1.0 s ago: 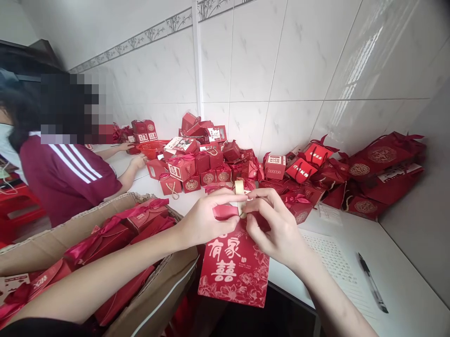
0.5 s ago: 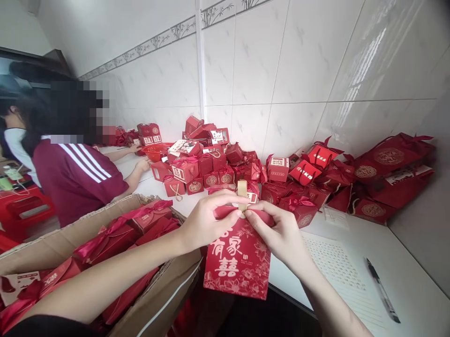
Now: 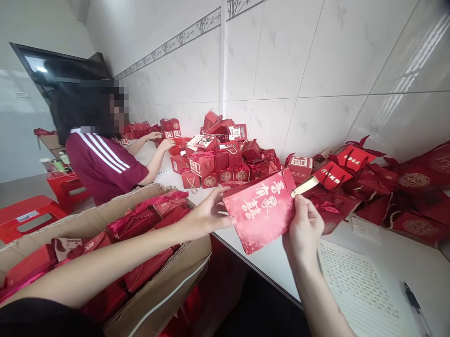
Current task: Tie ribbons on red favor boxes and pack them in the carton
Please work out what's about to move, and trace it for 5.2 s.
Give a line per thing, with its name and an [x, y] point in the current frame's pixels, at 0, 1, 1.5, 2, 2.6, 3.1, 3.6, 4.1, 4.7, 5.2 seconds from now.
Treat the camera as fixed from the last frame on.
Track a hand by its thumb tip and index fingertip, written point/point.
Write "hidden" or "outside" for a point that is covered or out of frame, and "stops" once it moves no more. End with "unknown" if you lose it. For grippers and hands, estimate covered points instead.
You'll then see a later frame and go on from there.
red floral favor box with gold tab: [262, 212] [39, 237] hidden hidden hidden hidden hidden hidden hidden hidden
black pen: [418, 310] hidden hidden hidden [419, 297] [412, 317] [415, 314] [420, 316] outside [391, 303]
lined notepad with handwriting: [362, 290] [362, 290] [362, 290] [362, 290] [372, 287] [357, 275] [354, 273] stops
left hand: [238, 221]/[236, 190] [58, 216]/[34, 220] unknown

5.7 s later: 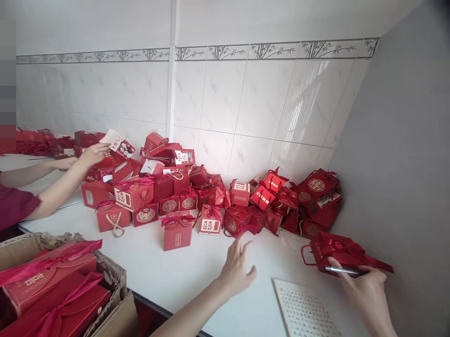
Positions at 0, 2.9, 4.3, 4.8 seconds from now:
black pen: [345, 271] [256, 251] [230, 288] [193, 294]
red hexagonal box with gold emblem and cord: [340, 255] [346, 267] stops
red floral favor box with white characters: hidden [231, 271] [214, 314] [30, 289]
right hand: [329, 258]/[359, 269] [237, 218]/[254, 225] [204, 255]/[227, 254] unknown

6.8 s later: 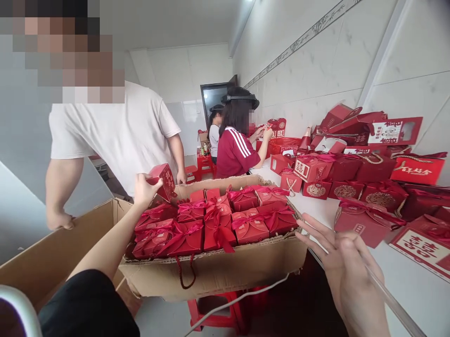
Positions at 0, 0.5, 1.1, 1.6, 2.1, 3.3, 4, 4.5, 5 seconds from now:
red tapered favor box with ribbon bow: [364, 224] [364, 224] [364, 224] [364, 224] [364, 224] [364, 224] [356, 213] [386, 272] outside
right hand: [339, 234]/[335, 248] outside unknown

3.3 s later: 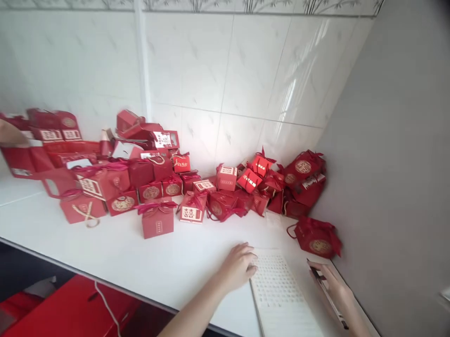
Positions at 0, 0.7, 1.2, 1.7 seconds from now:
red tapered favor box with ribbon bow: [157, 218] [156, 222] [176, 264] [196, 293]
left hand: [255, 270]/[258, 261] [158, 258]/[158, 248] [159, 275]/[144, 246] [180, 323]/[174, 264]

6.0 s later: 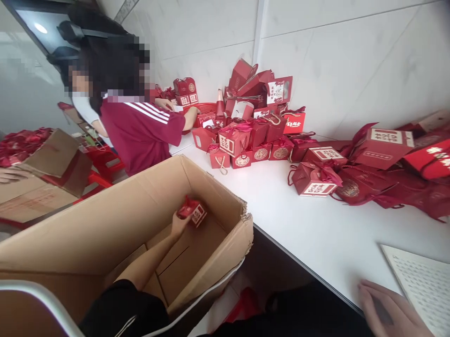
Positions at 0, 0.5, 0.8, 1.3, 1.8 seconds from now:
lined notepad with handwriting: [422, 281] [422, 281] [422, 281] [439, 308] hidden

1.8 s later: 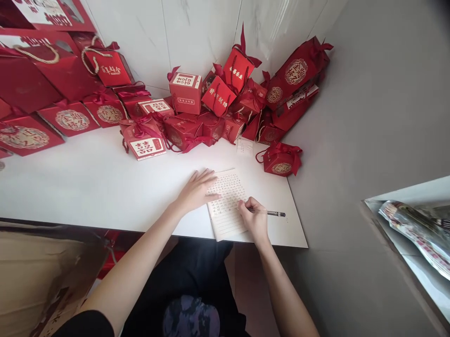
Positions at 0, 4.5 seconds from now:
black pen: [266, 213] [238, 240]
right hand: [241, 201]/[251, 213] [235, 221]/[242, 211]

